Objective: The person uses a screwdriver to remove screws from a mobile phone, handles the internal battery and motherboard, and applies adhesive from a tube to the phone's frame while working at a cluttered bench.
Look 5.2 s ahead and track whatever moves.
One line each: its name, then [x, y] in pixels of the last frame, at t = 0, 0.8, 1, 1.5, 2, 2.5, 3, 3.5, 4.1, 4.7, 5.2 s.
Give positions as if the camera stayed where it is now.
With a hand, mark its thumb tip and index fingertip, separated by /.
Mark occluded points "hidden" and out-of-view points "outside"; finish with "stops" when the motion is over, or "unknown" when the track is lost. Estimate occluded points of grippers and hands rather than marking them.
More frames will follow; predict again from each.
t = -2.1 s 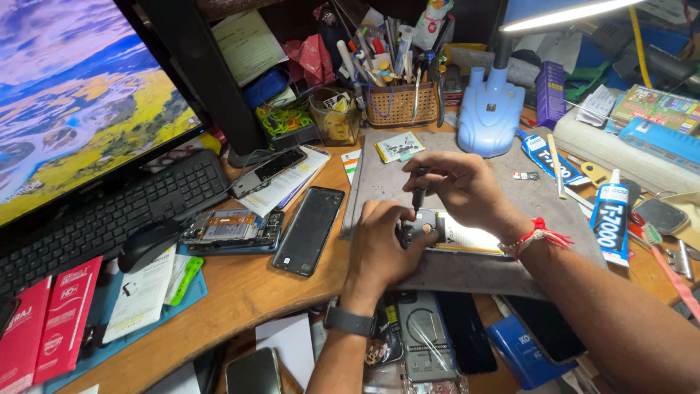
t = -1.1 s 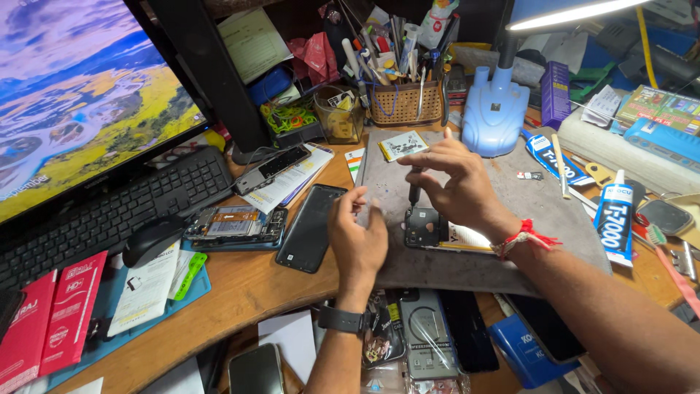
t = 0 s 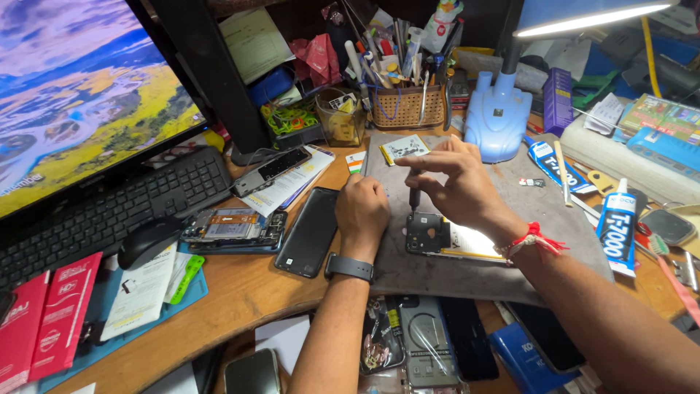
small black precision screwdriver: [415, 194] [608, 201] [582, 206] [569, 211] [553, 214] [554, 209] [554, 210] [547, 209] [542, 209] [533, 205] [539, 204]
left hand: [377, 183]/[377, 191] [407, 173]/[399, 174] [498, 209]/[488, 210] [530, 229]/[523, 226] [526, 229]/[525, 224] [526, 229]/[527, 223] [528, 228]/[528, 223] [536, 244]/[527, 228] [544, 257]/[523, 229] [383, 190]/[380, 184] [384, 185]/[378, 190]
right hand: [412, 186]/[403, 166] [634, 187]/[644, 164] [604, 198]/[612, 173] [591, 202]/[599, 177] [569, 207]/[553, 191] [571, 198]/[557, 178] [572, 198]/[559, 179] [568, 197]/[542, 183] [551, 197]/[537, 183] [532, 189]/[527, 169] [536, 189]/[534, 166]

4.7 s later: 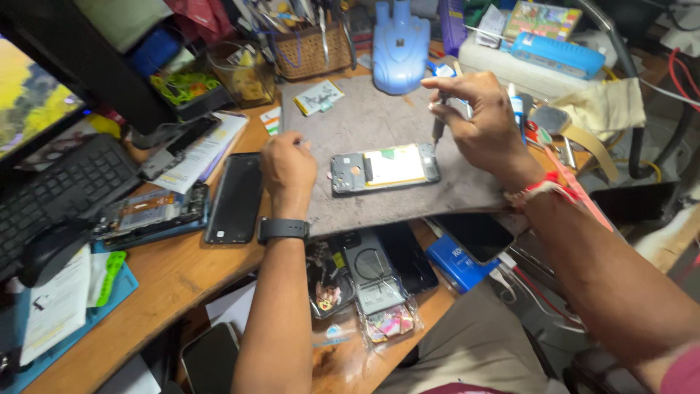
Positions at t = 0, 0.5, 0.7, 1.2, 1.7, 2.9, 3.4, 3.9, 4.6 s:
small black precision screwdriver: [439, 124] [444, 122] [445, 126] [454, 121] [448, 122] [457, 123] [453, 128] [451, 133] [450, 142]
left hand: [305, 143]/[300, 137] [306, 138]/[301, 145] [301, 128]/[294, 135] [450, 142]/[432, 153] [433, 143]/[434, 143] [443, 155]/[433, 154] [444, 154]/[435, 154] [462, 182]/[438, 156] [449, 165]/[441, 159]
right hand: [436, 109]/[427, 89] [439, 108]/[433, 85] [441, 108]/[432, 85] [457, 109]/[446, 79] [452, 108]/[436, 83] [463, 105]/[456, 84] [457, 109]/[448, 95] [453, 117]/[442, 107] [451, 131]/[443, 111]

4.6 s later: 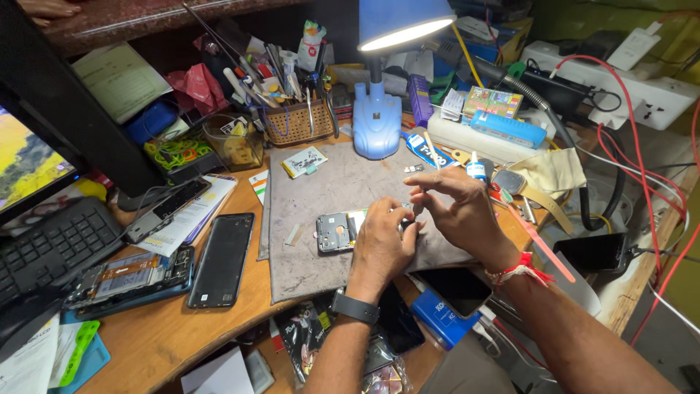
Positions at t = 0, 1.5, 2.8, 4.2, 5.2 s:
small black precision screwdriver: [419, 205] [414, 196] [419, 179] [415, 219] [416, 209]
left hand: [420, 225]/[412, 220] [291, 199]/[281, 194] [399, 204]/[395, 204] [421, 248]/[410, 233] [298, 198]/[291, 203]
right hand: [419, 195]/[410, 179] [416, 185]/[403, 165] [427, 160]/[421, 145] [429, 208]/[407, 202] [418, 199]/[410, 178]

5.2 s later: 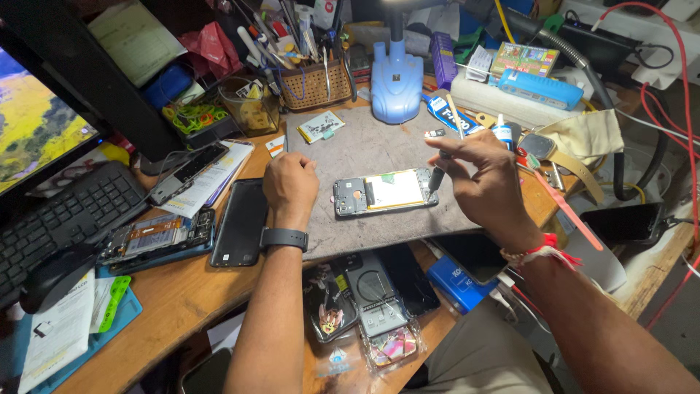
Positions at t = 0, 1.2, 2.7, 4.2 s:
small black precision screwdriver: [436, 175] [449, 129] [421, 146] [421, 143]
left hand: [314, 165]/[307, 170] [419, 165]/[414, 169] [437, 183]/[417, 171] [311, 163]/[307, 171]
right hand: [439, 165]/[430, 142] [460, 106]/[451, 94] [428, 132]/[410, 122] [421, 126]/[411, 105]

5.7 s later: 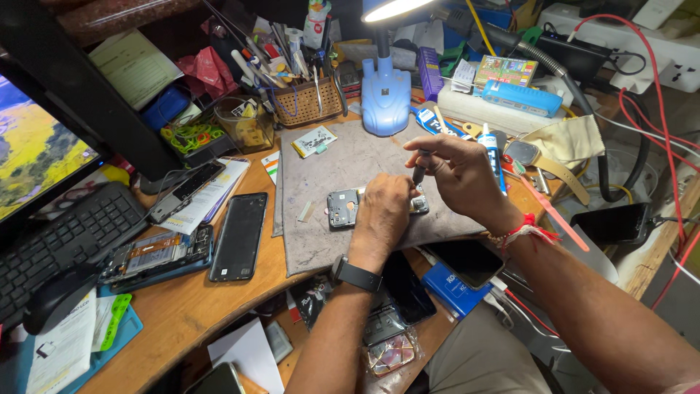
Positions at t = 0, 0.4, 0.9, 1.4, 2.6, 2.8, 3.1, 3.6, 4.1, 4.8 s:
small black precision screwdriver: [420, 171] [424, 168] [421, 173] [419, 175] [430, 168] [436, 167] [436, 166] [433, 163] [426, 167] [423, 172]
left hand: [419, 190]/[411, 192] [418, 190]/[413, 190] [432, 210]/[413, 194] [431, 221]/[412, 194] [411, 202]/[403, 179] [420, 198]/[416, 194] [421, 196]/[417, 196] [422, 189]/[418, 190] [440, 219]/[423, 198] [420, 201]/[415, 198]
right hand: [420, 158]/[410, 147] [428, 150]/[417, 140] [425, 156]/[413, 149] [418, 162]/[408, 149] [429, 153]/[427, 132] [435, 150]/[436, 126] [436, 150]/[435, 125] [435, 147]/[431, 128] [425, 162]/[415, 146] [423, 164]/[415, 150]

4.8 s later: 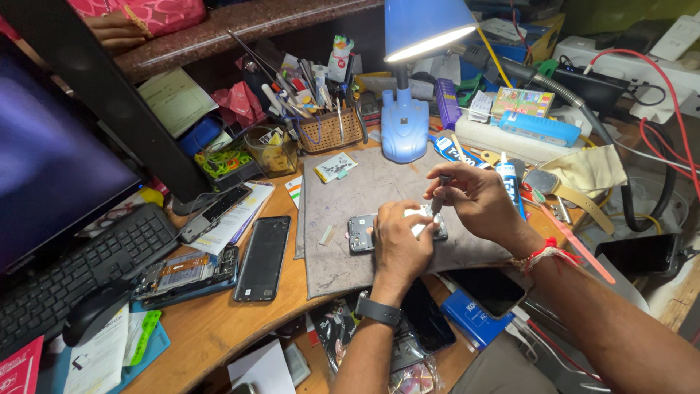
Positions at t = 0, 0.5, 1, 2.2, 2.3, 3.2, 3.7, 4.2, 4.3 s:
left hand: [436, 227]/[431, 224] [433, 223]/[427, 223] [429, 220]/[427, 219] [450, 243]/[432, 223] [450, 243]/[431, 218] [330, 202]/[325, 206] [329, 201]/[325, 203] [337, 186]/[332, 191] [365, 179]/[360, 187]
right hand: [439, 191]/[431, 178] [441, 189]/[436, 174] [444, 191]/[431, 180] [436, 199]/[421, 183] [433, 197]/[424, 179] [425, 192]/[420, 172] [430, 190]/[423, 168] [428, 193]/[415, 177] [426, 192]/[413, 175]

